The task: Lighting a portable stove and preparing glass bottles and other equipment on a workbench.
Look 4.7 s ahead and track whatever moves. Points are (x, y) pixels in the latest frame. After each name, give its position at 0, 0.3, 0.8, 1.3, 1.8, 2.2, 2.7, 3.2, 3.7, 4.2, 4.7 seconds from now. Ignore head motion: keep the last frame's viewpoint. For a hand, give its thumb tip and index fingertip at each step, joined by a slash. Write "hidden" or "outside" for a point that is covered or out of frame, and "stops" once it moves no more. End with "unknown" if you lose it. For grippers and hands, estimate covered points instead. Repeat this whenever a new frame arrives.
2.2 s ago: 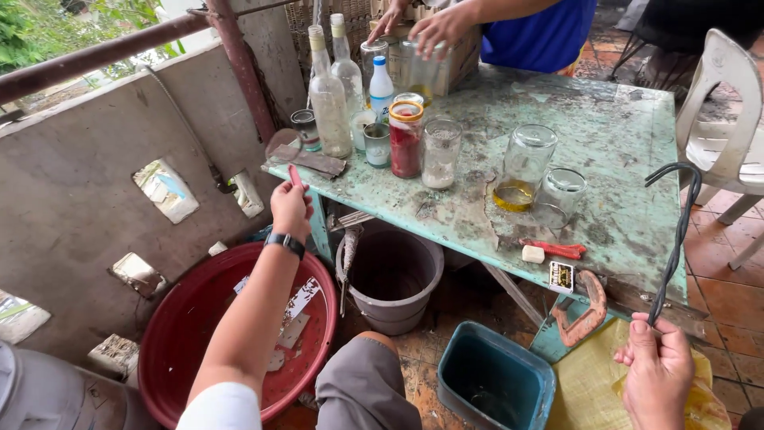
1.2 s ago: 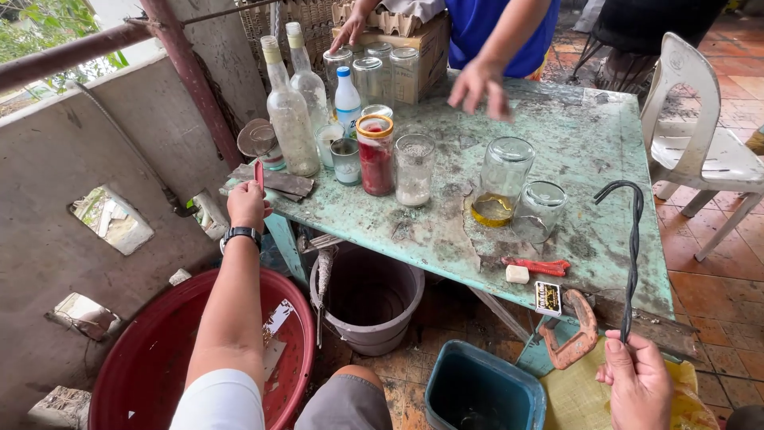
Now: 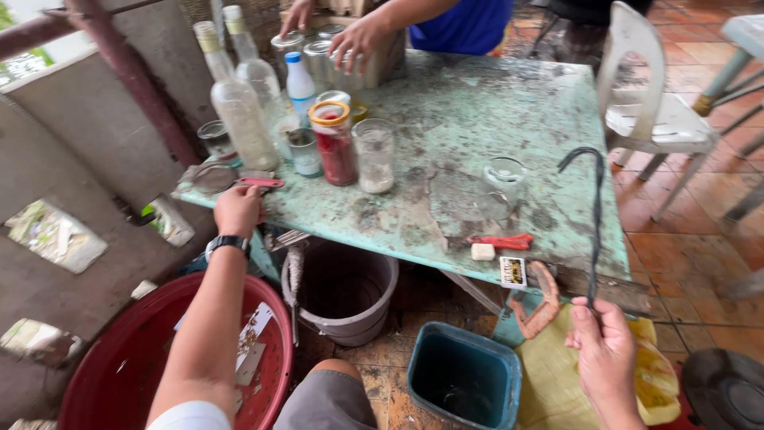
twisted black wire hook: (597, 217) (626, 221) (660, 222) (644, 225) (631, 224) (640, 222) (639, 229) (630, 238) (637, 238) (643, 237) (643, 227)
red-handled hand tool: (501, 241) (501, 241) (501, 241) (501, 241) (501, 241) (501, 241) (501, 241) (501, 241) (501, 245) (469, 220) (276, 170)
red-filled jar with yellow rim: (334, 145) (334, 145) (334, 145) (338, 142) (352, 132) (359, 118) (370, 102) (383, 98) stops
clear glass with white residue: (374, 156) (374, 156) (374, 156) (375, 157) (382, 154) (387, 135) (390, 118) (391, 116) (358, 126) stops
left hand: (254, 189)/(259, 195) (340, 191)/(341, 181) (491, 202)/(487, 187) (389, 181)/(323, 158) (401, 182)/(330, 149) (405, 166)/(336, 134) (406, 148)/(347, 120) (390, 141)/(373, 123) (473, 250)/(476, 236) (438, 224)/(440, 216) (251, 172)/(257, 168)
right hand: (580, 311)/(579, 305) (593, 310)/(587, 302) (619, 314)/(609, 305) (611, 320)/(601, 312) (600, 317)/(592, 308) (605, 317)/(597, 309) (609, 318)/(602, 308) (612, 324)/(626, 314) (621, 323)/(628, 313) (625, 327)/(637, 315) (623, 320)/(639, 312)

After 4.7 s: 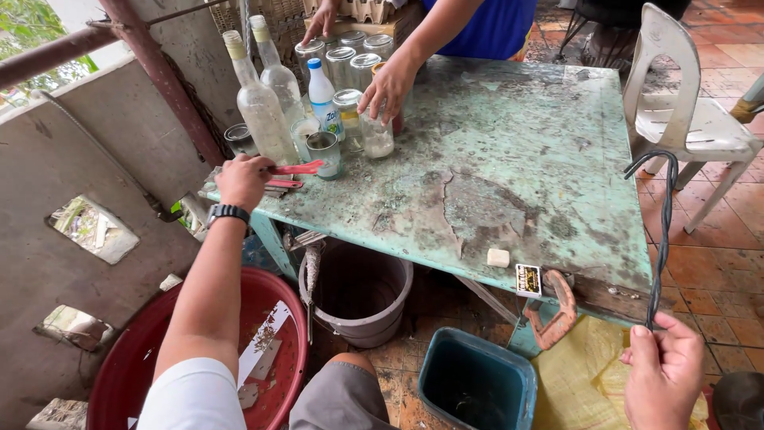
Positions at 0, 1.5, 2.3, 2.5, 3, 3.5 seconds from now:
twisted black wire hook: (665, 233) (697, 309) (602, 391) (564, 358) (402, 226) (366, 189)
left hand: (270, 170)/(276, 166) (412, 383)/(413, 386) (421, 403)/(413, 402) (423, 409)/(418, 408) (428, 411)/(417, 407) (430, 390)/(421, 390)
right hand: (641, 328)/(658, 321) (659, 407)/(647, 390) outside outside (423, 286)/(414, 274) (391, 218)/(391, 227)

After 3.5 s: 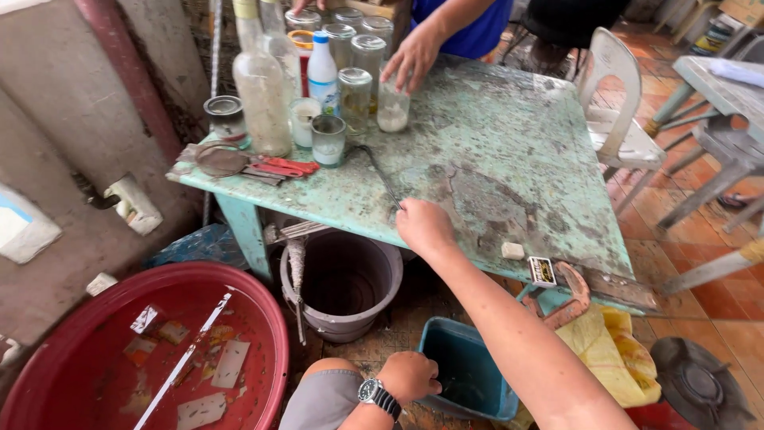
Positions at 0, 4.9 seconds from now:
twisted black wire hook: (386, 184) (408, 183)
left hand: (438, 384)/(426, 384) (488, 363)/(465, 363)
right hand: (409, 215)/(414, 224) outside

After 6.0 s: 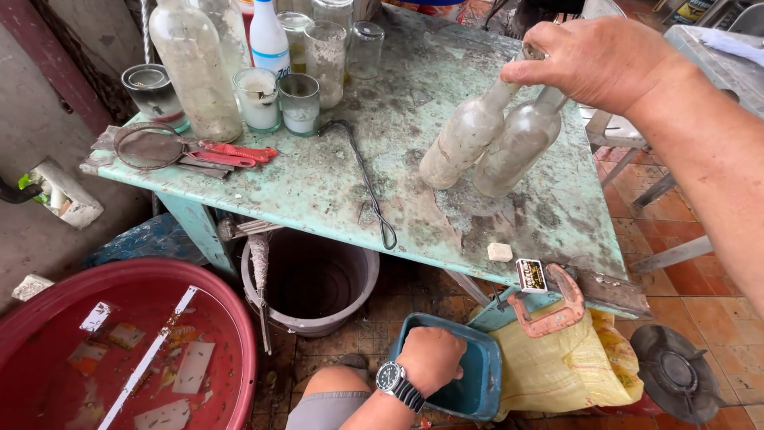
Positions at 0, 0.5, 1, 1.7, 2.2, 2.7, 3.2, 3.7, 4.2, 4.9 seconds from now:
twisted black wire hook: (366, 179) (366, 179) (366, 179) (366, 179) (366, 179) (353, 172) (356, 172) (329, 174) (402, 349) (491, 412)
pair of dusty clear glass bottles: (493, 141) (486, 134) (458, 142) stops
left hand: (456, 367)/(445, 361) (454, 372)/(447, 365) (451, 350)/(450, 360) (439, 330)/(432, 331) (414, 323)/(393, 336) (376, 223)/(357, 217) (398, 215)/(363, 202) (338, 216)/(333, 196) outside (413, 354)/(406, 351)
right hand: (562, 60)/(516, 73) (514, 62)/(499, 37) (518, 244)/(504, 289) (498, 267)/(494, 257) (484, 424)/outside outside outside outside outside outside

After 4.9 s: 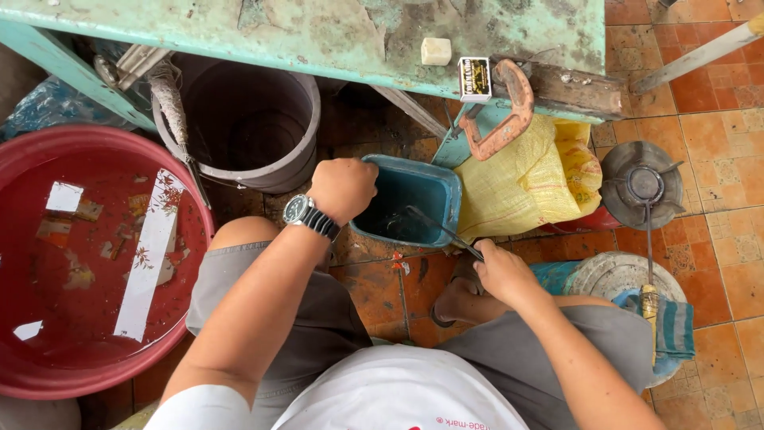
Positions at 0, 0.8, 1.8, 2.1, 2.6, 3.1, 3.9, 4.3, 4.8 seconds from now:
twisted black wire hook: (450, 234) (426, 203) (430, 206) (430, 194) (445, 214) (449, 247) (651, 249) (612, 194) (492, 235)
cut-off glass bottle neck: hidden hidden hidden hidden (412, 205) (401, 202) (628, 169) hidden hidden
left hand: (366, 187)/(359, 186) (395, 169)/(388, 156) (396, 162)/(387, 146) (395, 161)/(389, 145) (395, 157)/(390, 140) (390, 133)/(389, 122) (388, 148)/(380, 152) (388, 146)/(378, 142) (390, 142)/(377, 141)
right hand: (478, 258)/(475, 247) (462, 213)/(442, 203) (468, 214)/(456, 211) (462, 199)/(454, 202) (471, 221)/(468, 220) (475, 273)/(466, 257) (662, 301)/(659, 268) (621, 244)/(624, 210) (548, 301)/(530, 267)

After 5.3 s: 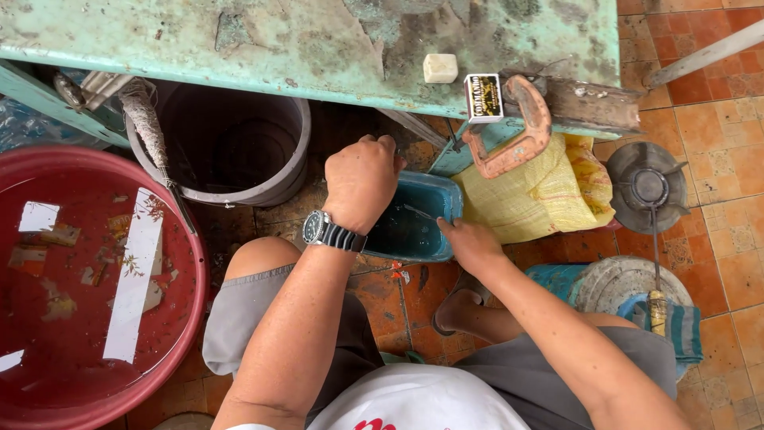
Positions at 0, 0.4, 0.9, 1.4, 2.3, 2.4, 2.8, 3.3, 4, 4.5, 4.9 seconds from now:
twisted black wire hook: (425, 215) (432, 214) (438, 202) (424, 222) (419, 216) (418, 217) (424, 205) (445, 211) (463, 230) (441, 256) (444, 268)
left hand: (396, 162)/(383, 156) (397, 162)/(384, 152) (396, 160)/(382, 147) (401, 164)/(388, 152) (400, 169)/(390, 147) (399, 169)/(390, 147) (397, 169)/(390, 148) (396, 168)/(388, 147) (403, 164)/(392, 149) (403, 160)/(393, 144) (395, 155)/(389, 138)
right hand: (456, 239)/(441, 222) (457, 231)/(456, 229) (477, 222)/(467, 214) (460, 239)/(445, 229) (458, 225)/(440, 213) (459, 230)/(434, 214) (448, 219)/(442, 215) (467, 223)/(466, 220) (502, 242)/(493, 234) (481, 278)/(470, 267) (476, 299)/(468, 281)

